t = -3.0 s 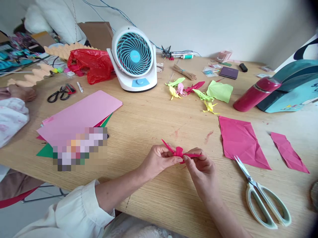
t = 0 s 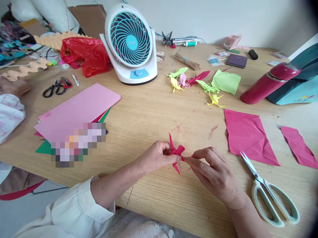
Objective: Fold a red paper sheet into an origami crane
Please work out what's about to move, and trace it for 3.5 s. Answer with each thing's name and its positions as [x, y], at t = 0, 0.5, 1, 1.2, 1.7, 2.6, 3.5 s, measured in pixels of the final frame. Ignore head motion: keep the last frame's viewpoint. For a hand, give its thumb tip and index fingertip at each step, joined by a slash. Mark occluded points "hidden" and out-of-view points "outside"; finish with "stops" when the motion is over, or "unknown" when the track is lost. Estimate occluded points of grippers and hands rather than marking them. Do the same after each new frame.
left hand: [184, 158]/[175, 160] [176, 160]/[173, 162] [181, 160]/[174, 161] [178, 160]/[175, 161] [178, 160]/[175, 161] [183, 158]/[175, 162] [178, 163]/[178, 163]
right hand: [194, 164]/[182, 159] [190, 166]/[182, 163] [191, 165]/[185, 163] [191, 165]/[185, 165] [188, 162]/[188, 165] [187, 163]/[183, 162] [187, 165]/[185, 168]

